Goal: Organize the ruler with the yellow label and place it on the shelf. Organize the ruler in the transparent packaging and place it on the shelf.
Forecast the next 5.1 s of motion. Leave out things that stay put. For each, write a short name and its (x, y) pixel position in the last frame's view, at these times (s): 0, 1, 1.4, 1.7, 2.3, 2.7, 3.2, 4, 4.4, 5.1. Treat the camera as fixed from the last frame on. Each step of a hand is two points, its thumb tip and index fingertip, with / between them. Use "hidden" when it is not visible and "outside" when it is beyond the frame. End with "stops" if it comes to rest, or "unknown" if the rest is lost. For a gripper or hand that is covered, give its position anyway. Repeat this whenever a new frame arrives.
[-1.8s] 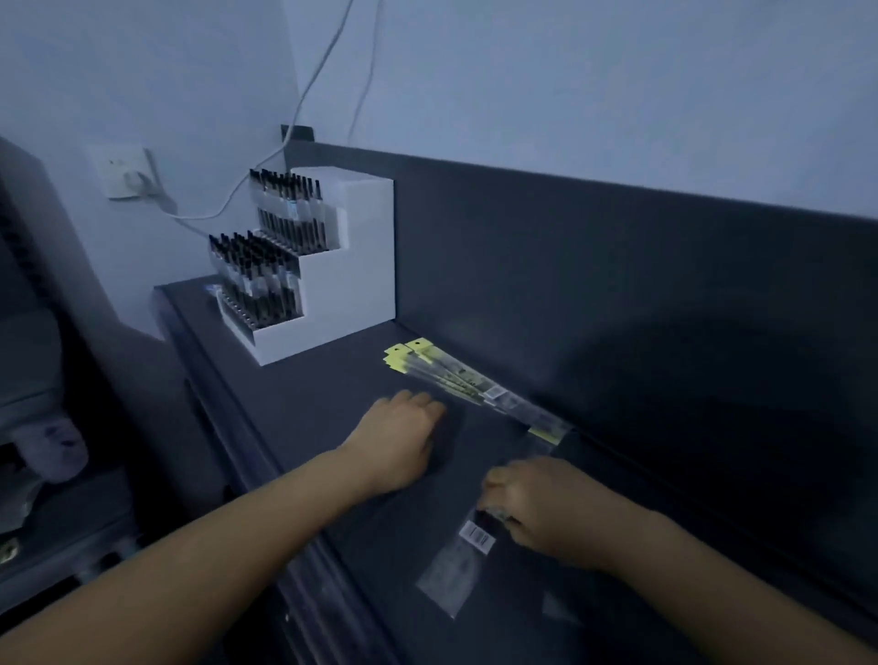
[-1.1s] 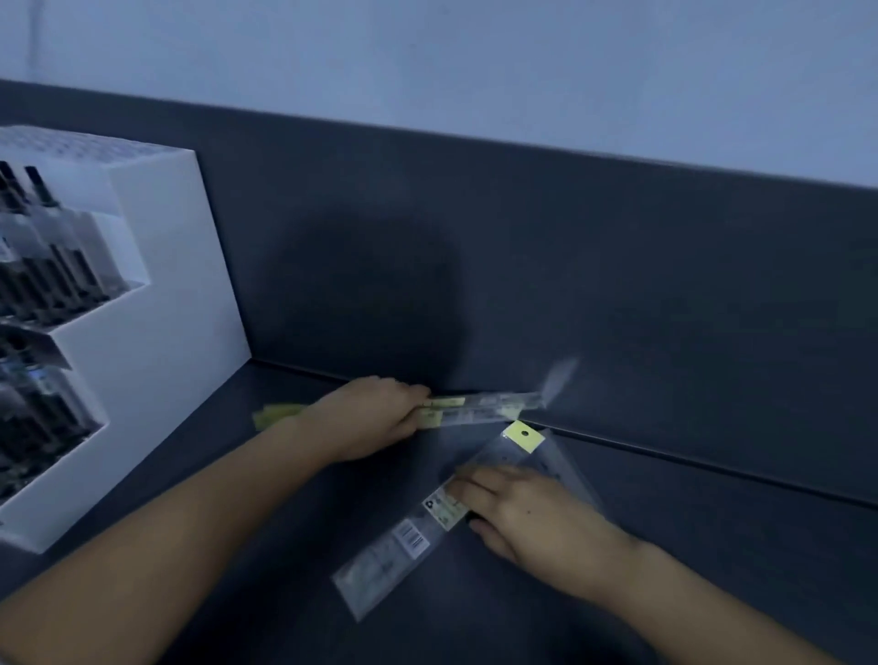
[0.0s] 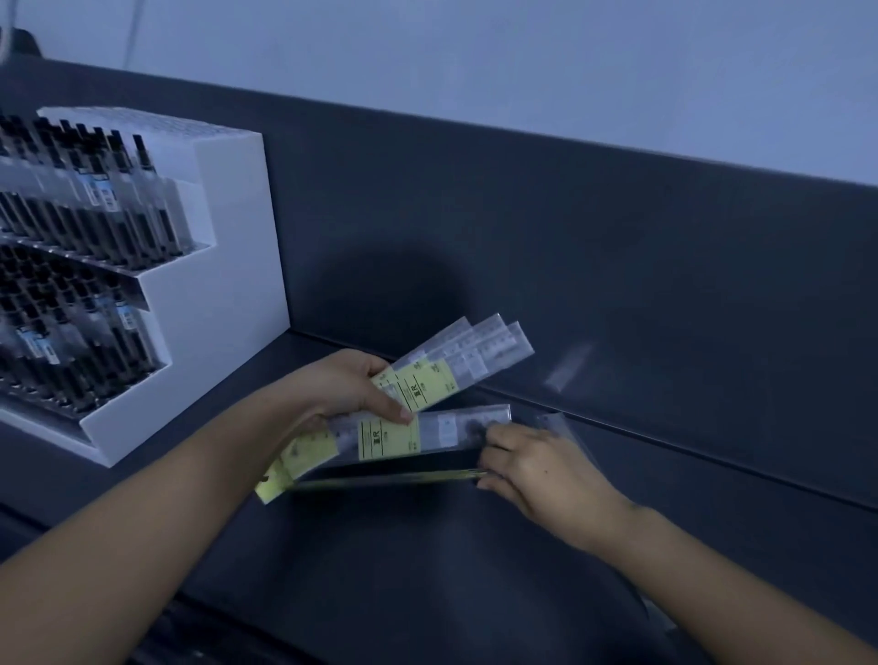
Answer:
bundle of yellow-label packaged rulers: (401, 415) (377, 493) (396, 521) (377, 531) (436, 541) (431, 494) (574, 512) outside outside outside
ruler in transparent packaging: (583, 452) (583, 452) (583, 452) (583, 452) (583, 452) (583, 452) (583, 452) (583, 452) (583, 452) (554, 516)
left hand: (409, 425)/(413, 403) (410, 447)/(402, 456) (410, 465)/(405, 483) (388, 444)/(400, 460) (403, 581)/(404, 527) (426, 499)/(419, 468) (542, 538)/(526, 511) outside outside (579, 512)/(548, 467)
right hand: (477, 489)/(491, 485) (488, 498)/(443, 450) (465, 479)/(422, 428) (457, 485)/(450, 470) (478, 571)/(494, 530) (542, 535)/(561, 505) (677, 534)/(682, 529) outside outside (762, 615)/(776, 627)

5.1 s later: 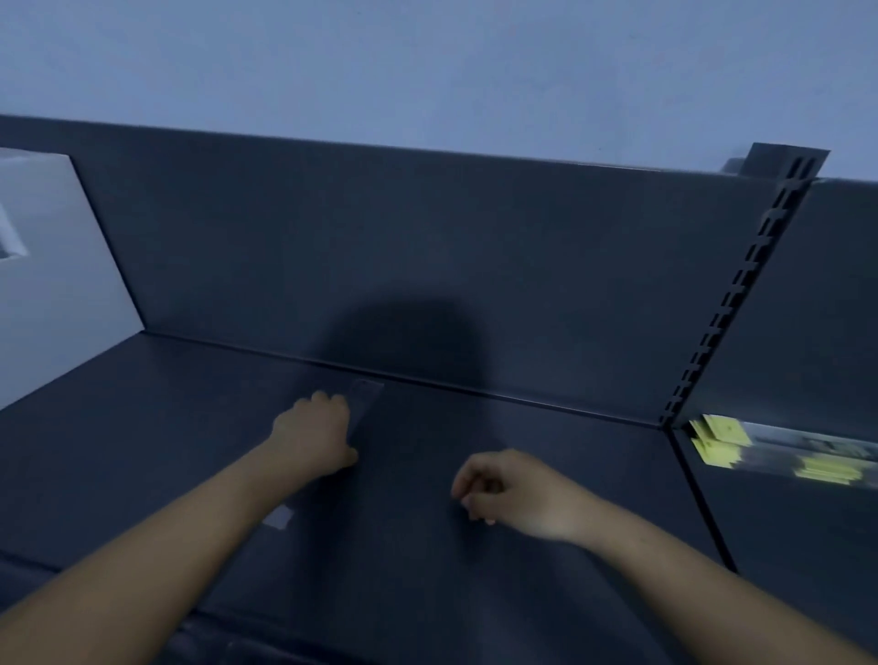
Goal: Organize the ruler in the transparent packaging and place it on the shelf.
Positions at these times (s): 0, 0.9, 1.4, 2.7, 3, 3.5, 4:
bundle of yellow-label packaged rulers: (820, 446) (820, 446) (820, 446) (850, 449) (806, 448) (803, 455) (794, 471)
ruler in transparent packaging: (327, 450) (418, 431) (774, 545) outside outside outside outside
stack of yellow-label packaged rulers: (823, 469) (823, 469) (823, 469) (823, 469) (811, 471) (812, 474) (797, 481)
left hand: (356, 446)/(338, 414) (419, 471)/(441, 459) (723, 539)/(700, 526) (818, 477)/(824, 460) (797, 484)/(783, 438) (801, 469)/(788, 425) (767, 468)/(772, 442)
right hand: (466, 498)/(456, 500) (492, 423)/(486, 435) outside outside outside outside/(865, 417) outside/(840, 462)

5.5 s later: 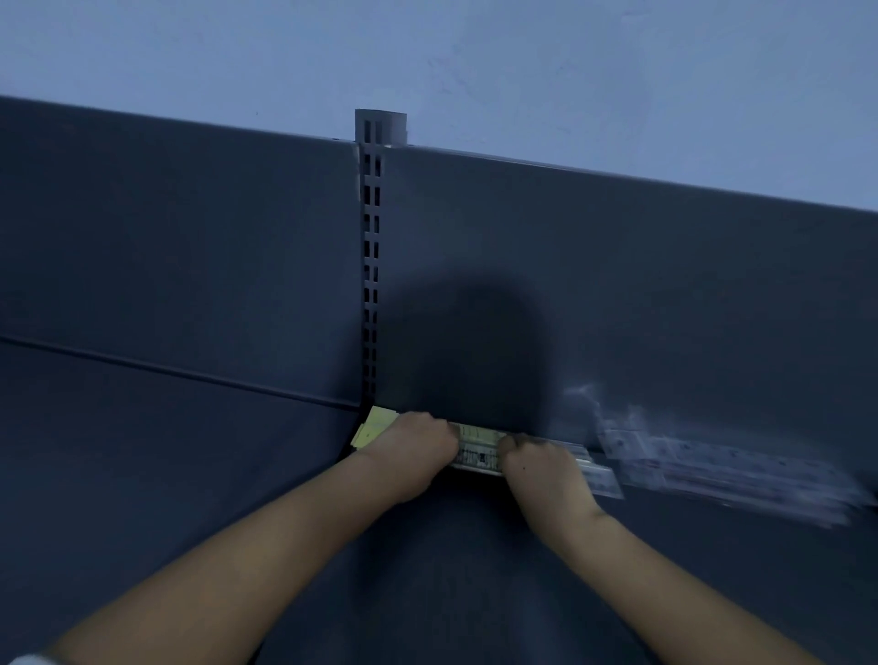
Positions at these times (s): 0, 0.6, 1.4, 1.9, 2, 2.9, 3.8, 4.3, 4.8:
bundle of yellow-label packaged rulers: (477, 457) (479, 467) (474, 472) (474, 475) (475, 476) (477, 489) (470, 505) (465, 522) (459, 540)
left hand: (426, 439)/(445, 429) (419, 446)/(439, 442) (414, 447)/(439, 433) (410, 450)/(439, 434) (409, 453)/(439, 438) (408, 478)/(435, 437) (431, 516)/(441, 459) (452, 478)/(427, 415) (444, 473)/(428, 411)
right hand: (534, 480)/(516, 450) (535, 471)/(503, 441) (543, 524)/(528, 472) (535, 482)/(502, 443) (540, 487)/(503, 439) (541, 488)/(495, 447) (521, 545)/(491, 463) (489, 485)/(515, 426) (497, 505)/(525, 432)

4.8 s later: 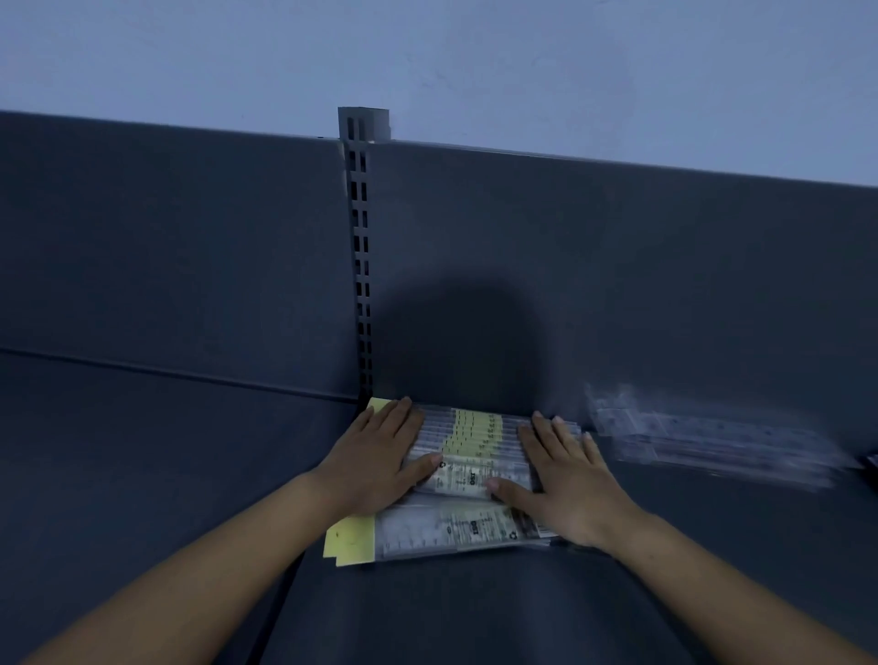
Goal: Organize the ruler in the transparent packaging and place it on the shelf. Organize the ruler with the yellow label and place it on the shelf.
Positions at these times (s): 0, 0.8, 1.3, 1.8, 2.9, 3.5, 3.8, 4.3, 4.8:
bundle of yellow-label packaged rulers: (460, 521) (462, 543) (471, 586) (471, 637) outside stops
stack of yellow-label packaged rulers: (475, 433) (474, 441) (473, 454) (473, 456) (476, 454) stops
left hand: (441, 455)/(425, 399) (443, 521)/(435, 435) (431, 584)/(429, 481) (392, 539)/(403, 499) (389, 487)/(386, 503) (374, 478)/(378, 413) (363, 474)/(370, 457) (312, 494)/(334, 496) (350, 513)/(352, 509)
right hand: (494, 484)/(519, 415) (493, 542)/(503, 449) (483, 601)/(512, 570) (543, 567)/(534, 512) (565, 507)/(566, 521) (551, 534)/(549, 503) (548, 513)/(538, 468) (611, 530)/(611, 530) (571, 520)/(579, 512)

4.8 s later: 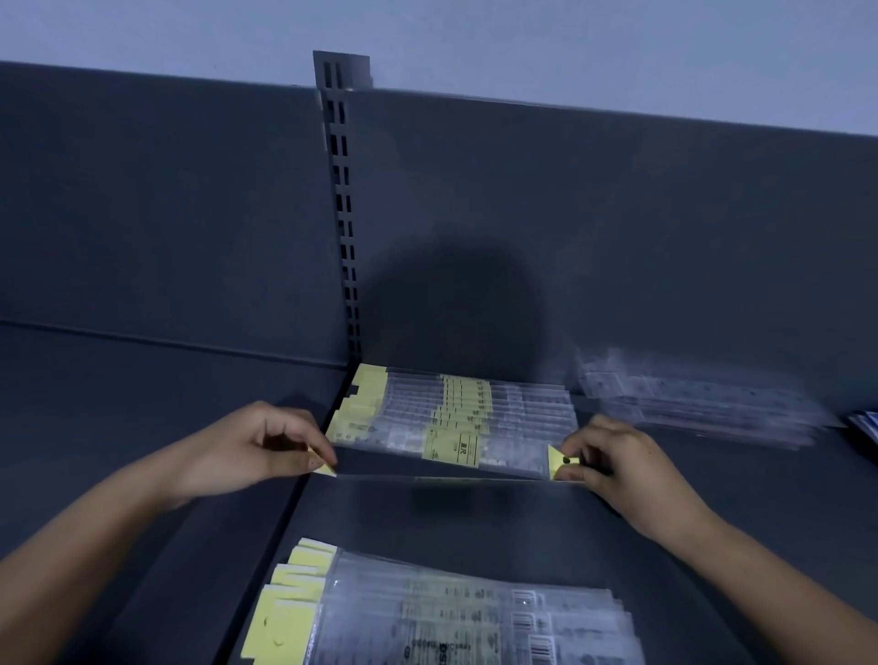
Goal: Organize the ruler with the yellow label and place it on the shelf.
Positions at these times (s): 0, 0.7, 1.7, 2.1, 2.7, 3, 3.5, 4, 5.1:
bundle of yellow-label packaged rulers: (449, 621) (449, 621) (449, 621) (449, 621) (449, 621) (449, 621) (449, 621) (449, 621) (469, 527)
single yellow-label packaged ruler: (453, 448) (630, 376) (439, 424) (451, 444) (451, 439) (450, 439) (452, 447) stops
left hand: (333, 470)/(339, 469) (342, 416)/(344, 424) (344, 414)/(344, 393) (378, 417)/(364, 380) (423, 463)/(410, 377) (438, 433)/(426, 371) (438, 429)/(415, 366) (454, 427)/(440, 396) (455, 542)/(446, 501)
right hand: (557, 479)/(564, 470) (695, 228)/(696, 224) (526, 424)/(552, 439) (538, 441)/(571, 430) (527, 452)/(548, 421) (507, 458)/(511, 386) (501, 449)/(525, 386) (502, 463)/(499, 413) (497, 570)/(507, 531)

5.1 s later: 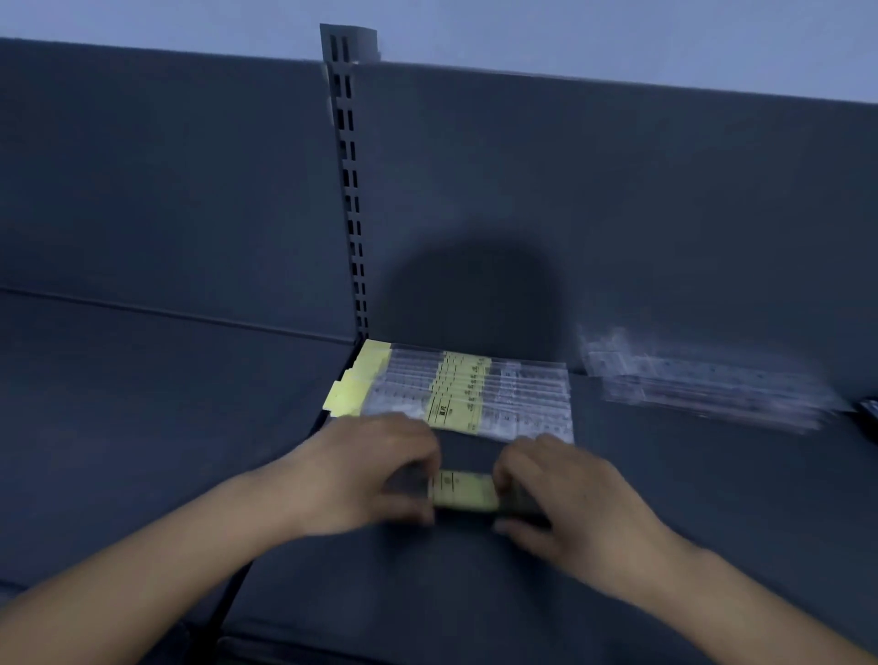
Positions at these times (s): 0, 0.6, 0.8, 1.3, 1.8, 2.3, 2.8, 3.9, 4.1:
bundle of yellow-label packaged rulers: (464, 491) (462, 487) (463, 480) (461, 481) (451, 469) (452, 433) (449, 441) (458, 444) (459, 444)
left hand: (449, 502)/(442, 465) (420, 502)/(419, 470) (413, 492)/(391, 467) (417, 477)/(408, 465) (401, 473)/(397, 453) (375, 427)/(371, 418) (366, 416)/(342, 383) (433, 441)/(391, 362) (410, 395)/(375, 353)
right hand: (488, 531)/(500, 495) (494, 523)/(503, 483) (496, 504)/(531, 486) (501, 490)/(522, 475) (558, 489)/(540, 471) (544, 455)/(551, 439) (546, 416)/(550, 386) (508, 427)/(533, 374) (517, 412)/(542, 371)

